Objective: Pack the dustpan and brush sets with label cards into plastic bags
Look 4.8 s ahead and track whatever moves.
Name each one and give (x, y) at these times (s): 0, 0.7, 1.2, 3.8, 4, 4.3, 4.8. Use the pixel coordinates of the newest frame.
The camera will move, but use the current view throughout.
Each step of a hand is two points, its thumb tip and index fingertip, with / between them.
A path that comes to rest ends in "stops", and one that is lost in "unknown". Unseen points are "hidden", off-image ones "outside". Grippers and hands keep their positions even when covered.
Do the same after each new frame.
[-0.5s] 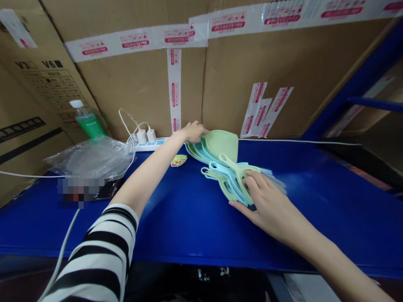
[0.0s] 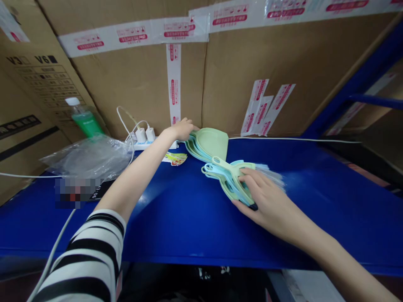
stack of green and blue brushes: (241, 180) (242, 183) (249, 179) (259, 183) stops
green hand brush: (242, 173) (249, 176) (259, 177) (272, 182) stops
left hand: (185, 135)/(198, 133) (197, 152)/(203, 152) (211, 178)/(212, 174) (159, 209)/(178, 198) (161, 205)/(175, 197) (160, 199)/(167, 195) (160, 199)/(168, 195)
right hand: (232, 196)/(235, 186) (241, 200)/(241, 187) (253, 192)/(246, 172) unknown

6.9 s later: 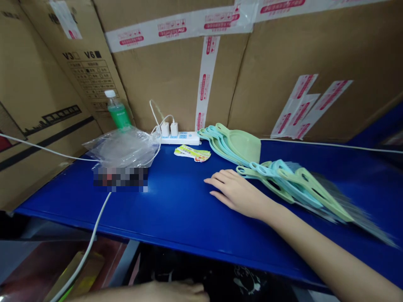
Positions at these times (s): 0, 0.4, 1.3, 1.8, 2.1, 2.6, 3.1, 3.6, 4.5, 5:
right hand: (209, 190)/(204, 185) (211, 184)/(204, 179) (214, 176)/(206, 173) (210, 179)/(205, 174) (210, 181)/(206, 178) (215, 176)/(208, 169) (211, 181)/(205, 172) (214, 178)/(208, 172) (217, 180)/(213, 177) (236, 166)/(230, 168)

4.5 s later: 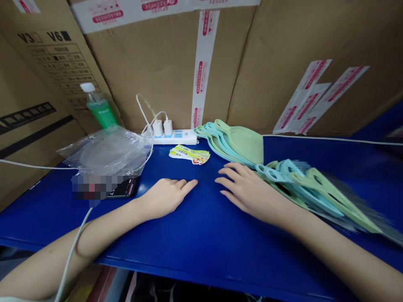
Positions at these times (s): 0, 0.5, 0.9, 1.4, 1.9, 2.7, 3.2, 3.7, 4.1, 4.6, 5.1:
green dustpan: (246, 143) (246, 143) (246, 143) (244, 143) (215, 170) (219, 249) (212, 236) (218, 236) (220, 236) (225, 232) (224, 230)
green hand brush: (331, 191) (331, 191) (356, 207) (351, 193) (323, 156) (217, 203) (218, 214) (218, 220) (220, 222) (225, 222) (223, 221)
left hand: (181, 190)/(196, 182) (197, 183)/(205, 180) (239, 160)/(250, 152) (243, 158)/(243, 161) (218, 203)/(223, 202) (206, 271)/(206, 266) (175, 195)/(174, 187) (176, 198)/(182, 191) (175, 197)/(182, 196) (177, 193)/(184, 192) (187, 194)/(190, 197)
right hand: (221, 188)/(215, 183) (245, 173)/(237, 175) (297, 184)/(302, 177) (301, 166)/(310, 165) (275, 167)/(267, 171) (179, 205)/(179, 204) (181, 203)/(179, 199) (180, 207)/(177, 204) (183, 211)/(178, 203) (212, 229)/(193, 197) (210, 222)/(191, 196)

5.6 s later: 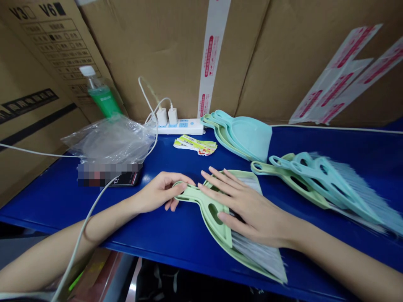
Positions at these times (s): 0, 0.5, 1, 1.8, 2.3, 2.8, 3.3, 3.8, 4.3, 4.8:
green dustpan: (230, 221) (230, 222) (222, 224) (221, 222) (219, 220) (224, 221) (225, 222) (225, 221) (220, 220) (220, 219)
green hand brush: (230, 211) (228, 211) (219, 214) (218, 213) (215, 211) (219, 212) (219, 213) (218, 212) (215, 210) (215, 209)
colorful label card: hidden hidden (197, 145) (209, 148) (243, 191) (243, 208) (244, 221) (243, 221) (239, 220) (238, 220)
left hand: (191, 186)/(194, 189) (192, 190)/(194, 192) (182, 194)/(187, 195) (182, 193)/(187, 196) (184, 189)/(187, 191) (185, 192)/(189, 196) (183, 193)/(188, 198) (183, 194)/(188, 200) (181, 190)/(186, 196) (180, 190)/(187, 196)
right hand: (215, 213)/(194, 187) (215, 211)/(198, 180) (211, 152)/(205, 156) (218, 154)/(214, 159) (244, 210)/(270, 231) unknown

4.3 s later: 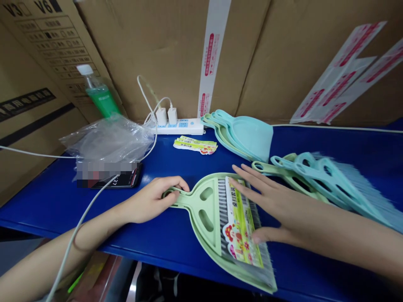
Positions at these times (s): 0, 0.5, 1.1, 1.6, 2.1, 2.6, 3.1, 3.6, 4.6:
green dustpan: (222, 222) (221, 221) (221, 224) (221, 221) (227, 217) (244, 209) (254, 205) (251, 211) (266, 230)
green hand brush: (216, 212) (215, 211) (215, 212) (216, 210) (222, 206) (237, 200) (246, 193) (242, 199) (254, 217)
colorful label card: (241, 223) (240, 223) (240, 223) (242, 220) (248, 218) (264, 212) (277, 209) (276, 215) (292, 236)
clear plastic bag: hidden hidden (105, 141) (106, 141) (106, 140) (134, 155) (163, 192) (176, 205) (178, 205)
left hand: (181, 192)/(186, 198) (180, 192)/(187, 198) (122, 143)/(130, 135) (118, 154)/(115, 148) (115, 146)/(122, 141) (159, 182)/(170, 183) (165, 227)/(183, 241) (183, 239)/(209, 239) (194, 224)/(198, 224)
right hand: (244, 234)/(225, 180) (241, 180)/(222, 165) (233, 173)/(217, 172) (231, 170)/(227, 181) (239, 169)/(236, 179) (252, 164)/(248, 172) (262, 154)/(260, 165) (263, 167)/(257, 173) (279, 178)/(269, 186)

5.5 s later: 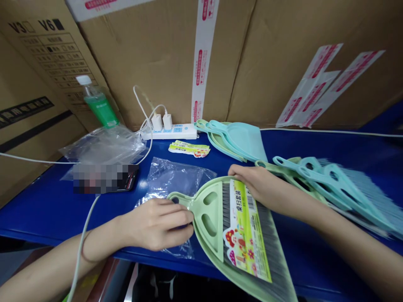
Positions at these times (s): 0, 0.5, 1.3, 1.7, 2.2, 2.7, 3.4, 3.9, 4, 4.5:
green dustpan: (230, 231) (228, 217) (217, 225) (215, 224) (210, 219) (198, 203) (189, 197) (189, 198) (189, 198) (190, 204)
green hand brush: (219, 217) (221, 205) (211, 211) (208, 211) (203, 207) (194, 195) (186, 190) stops
colorful label card: (246, 231) (242, 217) (231, 224) (228, 225) (221, 219) (210, 202) (200, 197) (199, 198) (199, 198) (198, 204)
clear plastic bag: (175, 201) (169, 209) (179, 215) (177, 215) (182, 215) (191, 212) (200, 209) (200, 209) (200, 209) (200, 221)
left hand: (191, 228)/(192, 232) (142, 183)/(138, 191) (165, 186)/(162, 195) (169, 186)/(158, 200) (164, 184)/(154, 201) (151, 179)/(146, 193) (145, 169)/(142, 173) (158, 175)/(156, 180) (158, 175)/(156, 180) (157, 176)/(157, 177)
right hand: (239, 181)/(238, 186) (240, 171)/(238, 178) (233, 173)/(234, 180) (227, 174)/(227, 182) (224, 168)/(228, 177) (227, 181)/(217, 170) (235, 181)/(228, 182) (229, 177)/(223, 173) (229, 176)/(219, 171) (239, 190)/(221, 181)

